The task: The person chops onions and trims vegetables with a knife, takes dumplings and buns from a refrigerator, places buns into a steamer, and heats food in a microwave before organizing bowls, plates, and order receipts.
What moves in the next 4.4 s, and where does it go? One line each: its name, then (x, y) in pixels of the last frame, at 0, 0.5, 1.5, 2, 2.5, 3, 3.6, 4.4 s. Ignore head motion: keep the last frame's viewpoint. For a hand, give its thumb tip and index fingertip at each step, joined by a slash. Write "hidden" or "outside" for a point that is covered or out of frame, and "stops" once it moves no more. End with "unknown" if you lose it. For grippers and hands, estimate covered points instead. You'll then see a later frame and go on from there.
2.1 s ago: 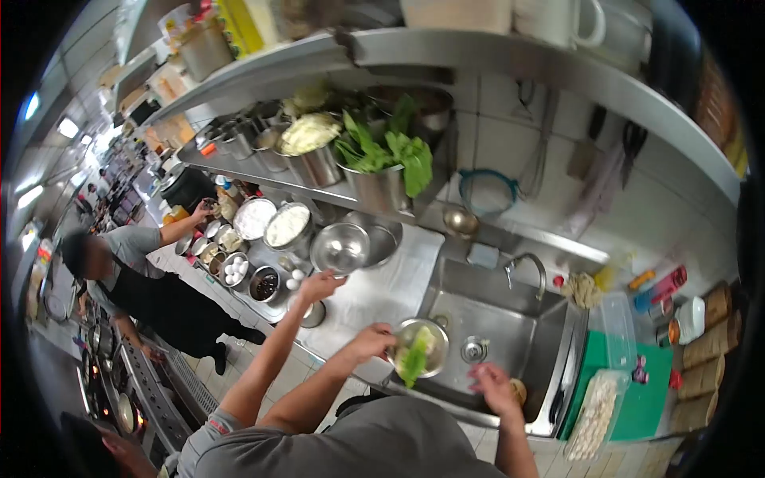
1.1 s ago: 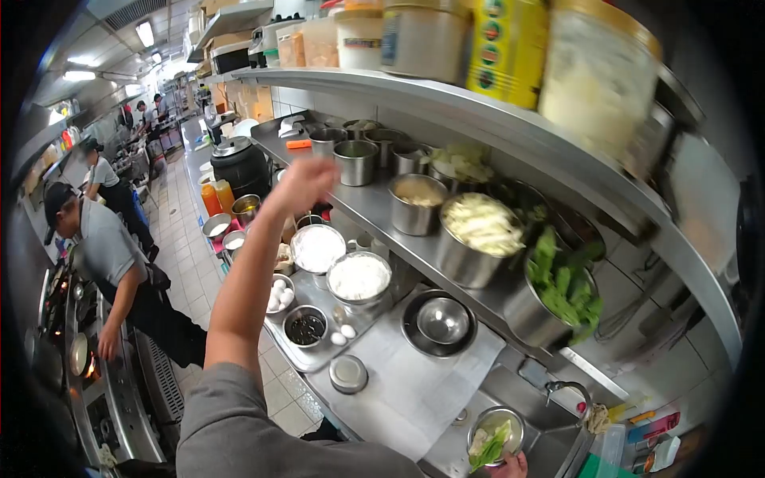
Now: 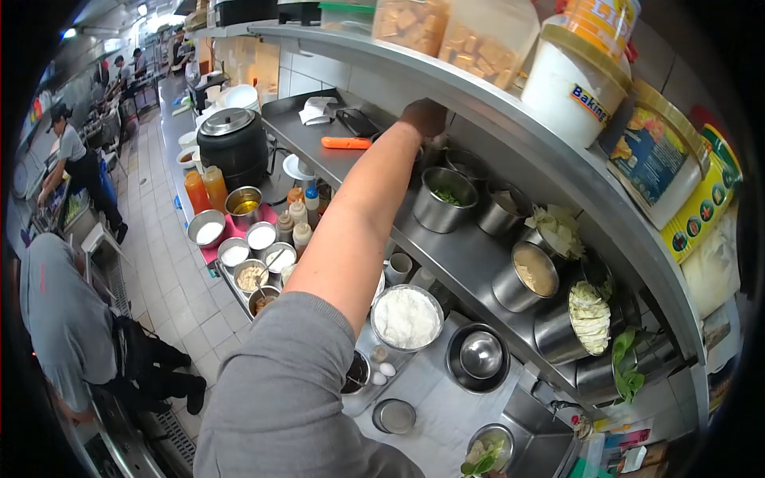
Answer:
small steel bowl of leafy vegetables: (490, 451) (471, 435) hidden hidden hidden hidden hidden hidden
left hand: (439, 122)/(440, 113) (419, 286)/(422, 275) unknown
right hand: (491, 474)/(489, 469) (475, 450)/(475, 439) outside outside (323, 460)/(325, 466) (190, 326)/(191, 313) (154, 201)/(159, 208) outside

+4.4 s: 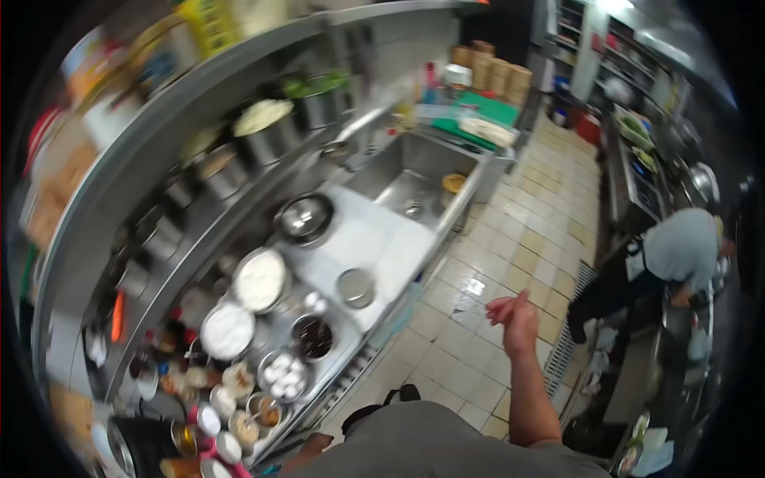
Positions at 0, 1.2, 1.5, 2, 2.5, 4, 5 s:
clear plastic container of dumplings: (486, 130) (503, 119) (522, 93) (543, 91) (543, 90) hidden hidden
dark steel refrigerator door: hidden (525, 95) (525, 95) (534, 86) (563, 83) (530, 77) (530, 77)
silver refrigerator door with bar handle: hidden (546, 64) (546, 64) (546, 64) (546, 64) (549, 59) (567, 86)
left hand: (339, 446)/(335, 440) (517, 121)/(512, 121) (534, 94)/(530, 96) (555, 91)/(556, 91) (547, 94)/(544, 94) (543, 123)/(540, 127) (518, 54)/(515, 53)
right hand: (522, 292)/(497, 310) (580, 162)/(584, 166) (543, 51)/(548, 47) (561, 59)/(559, 51) (592, 65)/(589, 65) (562, 53)/(563, 55) (589, 82)/(590, 84)

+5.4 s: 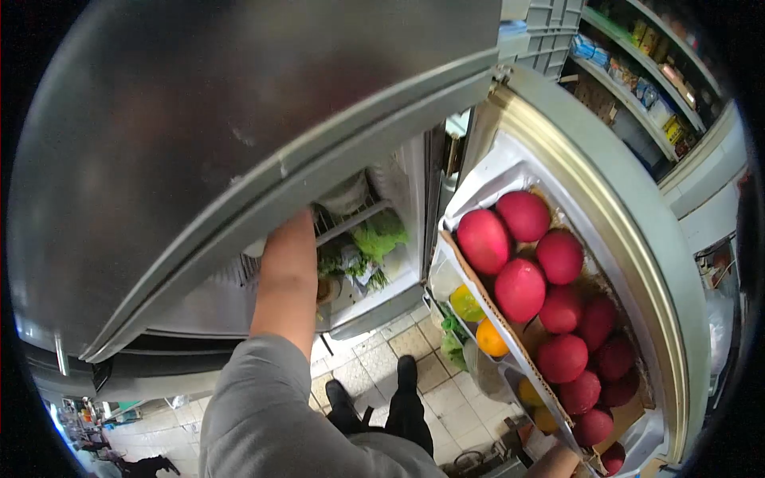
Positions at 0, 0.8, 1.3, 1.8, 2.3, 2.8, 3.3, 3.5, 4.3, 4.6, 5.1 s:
silver refrigerator door with bar handle: (574, 293) (577, 287) (552, 284) (395, 312) (363, 271) stops
clear bag of pale noodles: hidden (303, 219) (262, 325) (162, 419) hidden hidden hidden hidden hidden hidden hidden
left hand: (307, 148)/(304, 142) (287, 166)/(288, 160) (237, 356)/(234, 330) (152, 429)/(152, 428) (146, 408)/(143, 408) (200, 412)/(191, 405) unknown
right hand: (608, 394)/(610, 389) (609, 392)/(610, 387) (564, 417)/(572, 411) outside unknown

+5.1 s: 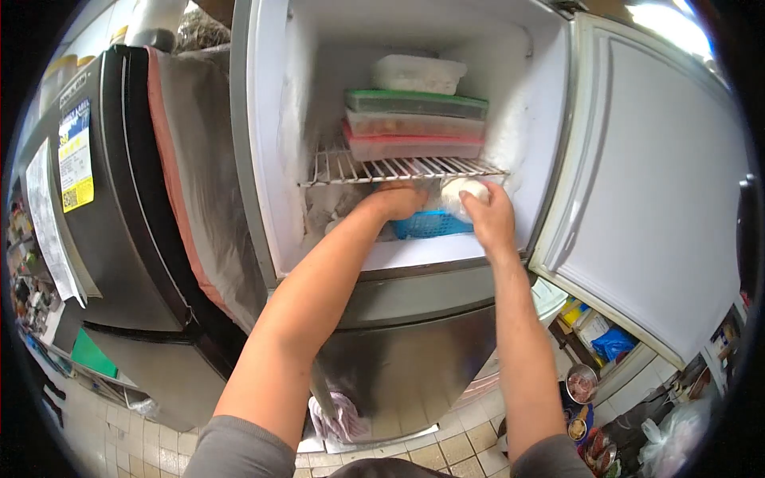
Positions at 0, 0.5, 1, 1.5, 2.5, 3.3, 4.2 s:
silver freezer door with bar handle: (646, 191) (646, 191) (494, 338) hidden hidden hidden hidden
pair of white buns: (464, 195) (442, 300) (176, 457) (117, 433) (45, 347) hidden (88, 337)
clear plastic bun wrapper: (464, 198) (442, 303) (177, 459) (116, 432) (44, 346) (80, 330) (90, 363)
small bamboo steamer basket: (101, 341) (101, 341) (101, 341) (101, 341) (81, 335) (77, 333) (84, 333)
left hand: (420, 190)/(408, 185) (410, 277)/(449, 277) (153, 456)/(167, 451) (113, 427)/(114, 436) (42, 348)/(46, 344) (77, 328)/(80, 325) (87, 341)/(87, 334)
right hand: (462, 200)/(476, 188) (559, 317)/(555, 307) (511, 403)/(504, 384) (113, 440)/(114, 431) (80, 350)/(79, 344) (82, 324)/(82, 325) (90, 357)/(92, 360)

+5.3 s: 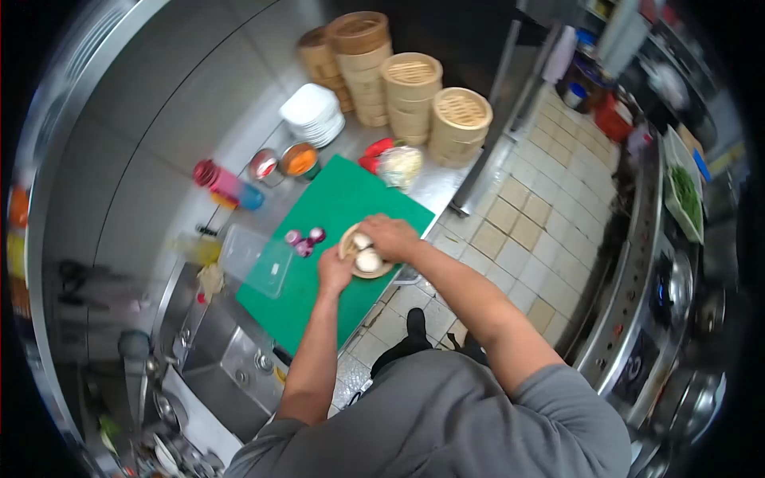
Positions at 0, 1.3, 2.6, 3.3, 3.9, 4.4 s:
pair of white buns: (366, 252) (664, 396) hidden hidden hidden hidden
small bamboo steamer basket: (367, 251) (668, 399) hidden hidden hidden hidden
left hand: (351, 253)/(349, 246) (670, 387)/(673, 380) unknown
right hand: (369, 244)/(365, 232) (661, 411)/(663, 406) unknown

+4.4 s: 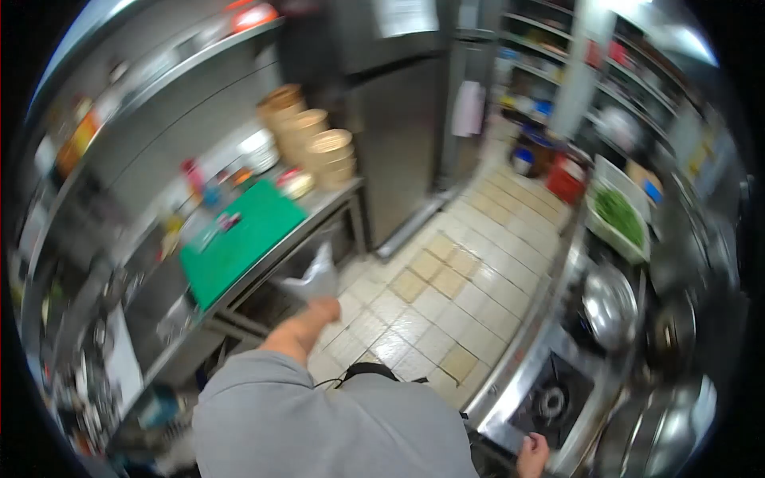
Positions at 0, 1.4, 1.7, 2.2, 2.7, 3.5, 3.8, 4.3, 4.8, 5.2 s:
clear bag of pale noodles: (298, 185) (207, 248) (118, 348) (118, 429) (94, 447) hidden hidden hidden hidden hidden
left hand: (339, 318)/(338, 312) (250, 469)/(258, 475) (119, 377)/(125, 371) (115, 432)/(117, 427) (98, 452)/(97, 448) unknown
right hand: (527, 437)/(532, 434) (209, 254)/(212, 240) (128, 351)/(119, 342) (105, 390)/(106, 390) (89, 439)/(88, 438) unknown

